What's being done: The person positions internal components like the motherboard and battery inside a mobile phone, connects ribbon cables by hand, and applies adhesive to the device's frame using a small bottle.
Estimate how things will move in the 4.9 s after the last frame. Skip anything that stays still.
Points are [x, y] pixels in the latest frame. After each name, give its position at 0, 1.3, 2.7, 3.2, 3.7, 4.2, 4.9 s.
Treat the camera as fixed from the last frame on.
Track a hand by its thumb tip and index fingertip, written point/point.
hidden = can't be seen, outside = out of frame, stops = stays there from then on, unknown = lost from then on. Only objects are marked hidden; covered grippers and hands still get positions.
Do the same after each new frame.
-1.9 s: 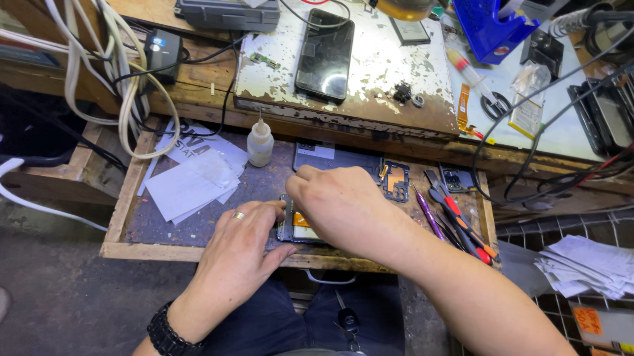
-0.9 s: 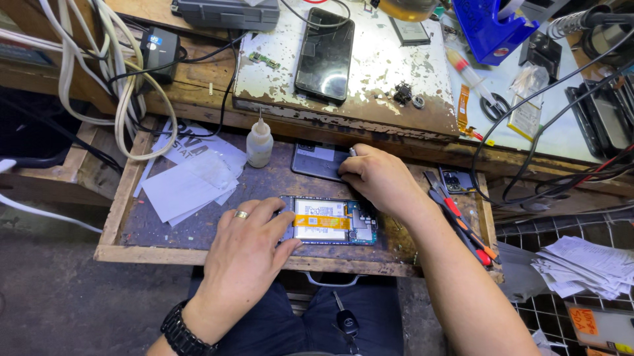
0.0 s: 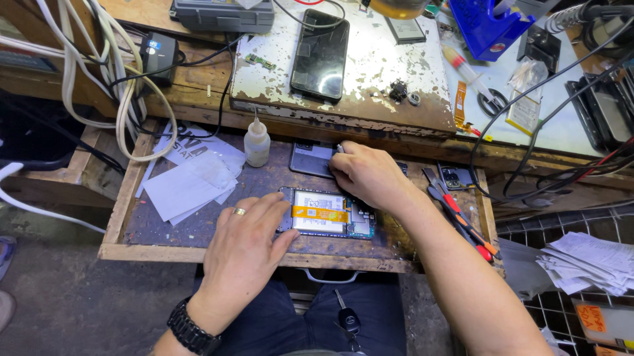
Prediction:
metal tweezers: [340, 149] [330, 183] hidden hidden hidden hidden [391, 169]
left hand: [294, 235]/[284, 206] [278, 209]/[287, 214] [271, 242]/[287, 222] [277, 242]/[281, 215] [276, 244]/[278, 220] [279, 244]/[280, 217] [282, 244]/[283, 214]
right hand: [338, 177]/[340, 171] [328, 194]/[347, 140] [297, 222]/[302, 201] [290, 215]/[312, 214] [284, 239]/[287, 223] [296, 229]/[291, 217] [393, 179]/[399, 157]

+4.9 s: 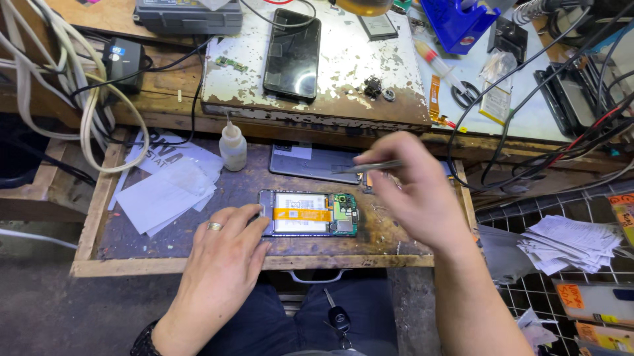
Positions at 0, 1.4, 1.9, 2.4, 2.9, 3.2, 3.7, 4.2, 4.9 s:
metal tweezers: [368, 167] hidden hidden hidden [381, 190] [379, 209] [373, 214] [366, 218] [343, 199]
small orange ribbon cable: [362, 170] [362, 170] [362, 170] [364, 176] [349, 187] [338, 203] [333, 216] [330, 220] [328, 225]
left hand: [265, 250]/[265, 219] [304, 238]/[313, 206] [303, 240]/[310, 209] [302, 241]/[309, 209] [336, 218]/[333, 193] [336, 206]/[339, 197] [330, 205]/[338, 209] [327, 209]/[330, 216] [333, 218]/[330, 215]
right hand: [371, 177]/[375, 155] [387, 201]/[388, 179] [395, 209]/[396, 196] [369, 168]/[372, 161] [363, 189]/[366, 174] [357, 210]/[363, 188] [351, 219]/[353, 196] [347, 219]/[341, 210] [339, 220]/[335, 221]

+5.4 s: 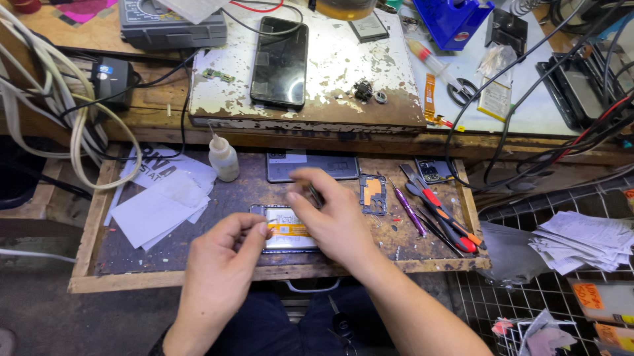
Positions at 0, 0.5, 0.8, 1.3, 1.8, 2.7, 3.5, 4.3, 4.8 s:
small squeeze bottle with needle tip: [223, 159] [230, 152] [284, 168] [290, 176] [288, 175] [285, 174] [284, 172] [282, 170] [279, 169]
small orange ribbon cable: [269, 228] [245, 228] [248, 230] [237, 222] stops
left hand: [262, 228]/[267, 226] [235, 230]/[240, 232] [239, 232]/[244, 232] [226, 220]/[232, 219] stops
right hand: [289, 199]/[293, 181] [223, 169]/[237, 144] [293, 184]/[287, 149] [292, 188]/[281, 164] [285, 187]/[275, 165] [286, 186]/[271, 167] [283, 185]/[269, 167] stops

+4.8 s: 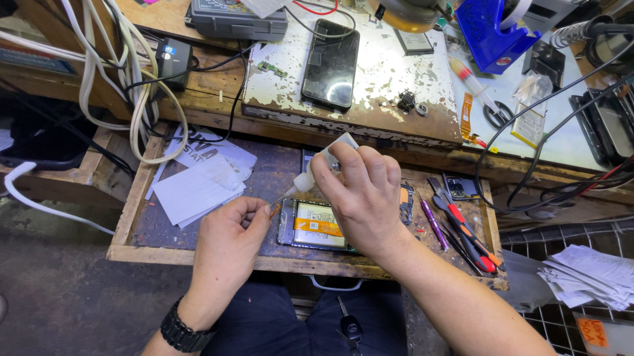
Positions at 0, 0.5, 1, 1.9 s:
small squeeze bottle with needle tip: [322, 164] [321, 163] [319, 164] [307, 163]
right hand: [327, 180]/[317, 160] [327, 180]/[315, 158] [324, 181]/[314, 157] [303, 181]/[309, 151]

